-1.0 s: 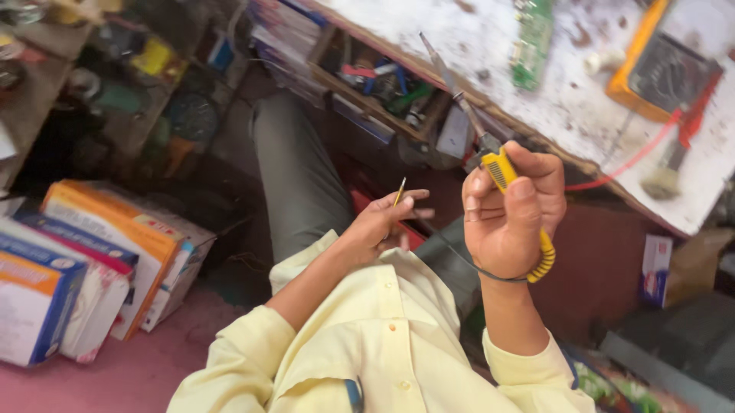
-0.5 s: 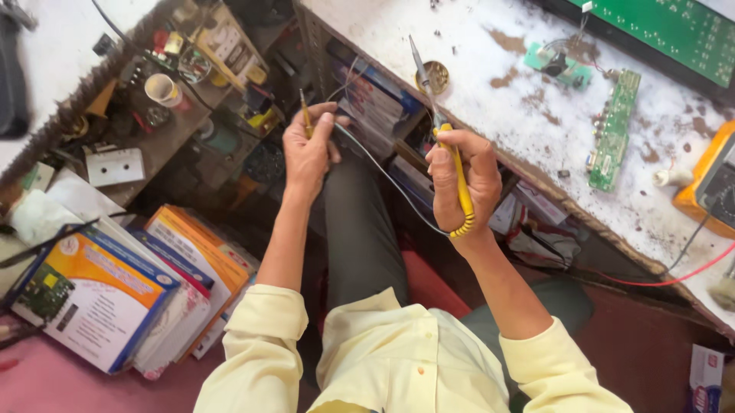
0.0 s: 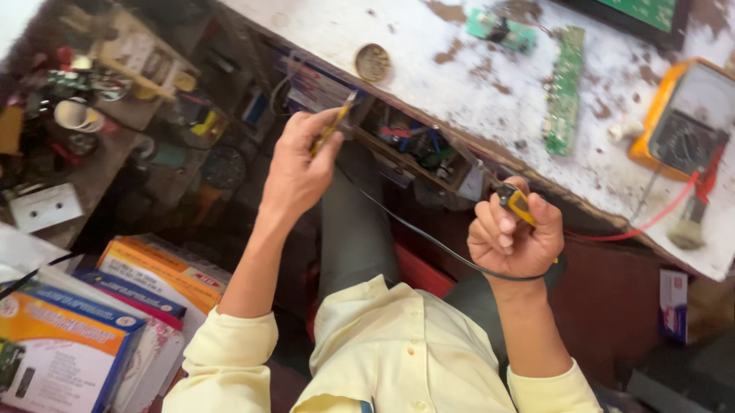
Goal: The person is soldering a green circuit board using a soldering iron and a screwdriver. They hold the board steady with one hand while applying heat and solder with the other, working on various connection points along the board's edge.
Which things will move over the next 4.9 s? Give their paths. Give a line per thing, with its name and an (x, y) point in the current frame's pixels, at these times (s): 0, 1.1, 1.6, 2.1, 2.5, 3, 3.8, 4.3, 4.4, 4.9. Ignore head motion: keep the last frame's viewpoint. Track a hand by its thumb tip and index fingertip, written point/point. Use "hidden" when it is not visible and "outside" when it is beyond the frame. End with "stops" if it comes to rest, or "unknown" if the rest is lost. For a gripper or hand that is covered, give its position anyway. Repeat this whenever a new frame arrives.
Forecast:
yellow-handled soldering iron: (512, 198) (557, 275) (443, 125) (458, 131) (600, 254) (547, 255) (542, 242) stops
small yellow screwdriver: (331, 126) (395, 146) hidden hidden hidden hidden hidden hidden hidden hidden
small black component: hidden hidden (346, 146) (402, 165) (493, 152) (500, 157) stops
left hand: (338, 135)/(339, 113) (406, 174)/(412, 172) (357, 134)/(355, 120) (416, 153)/(418, 137) (499, 163)/(501, 141) (502, 162)/(500, 151) (500, 163)/(500, 159) (502, 164)/(504, 160) (501, 164)/(504, 160) (494, 168)/(505, 161)
right hand: (541, 197)/(511, 195) (578, 287)/(573, 268) (443, 125)/(440, 111) (470, 141)/(469, 130) (641, 274)/(612, 248) (550, 266)/(557, 248) (542, 254)/(550, 235) stops

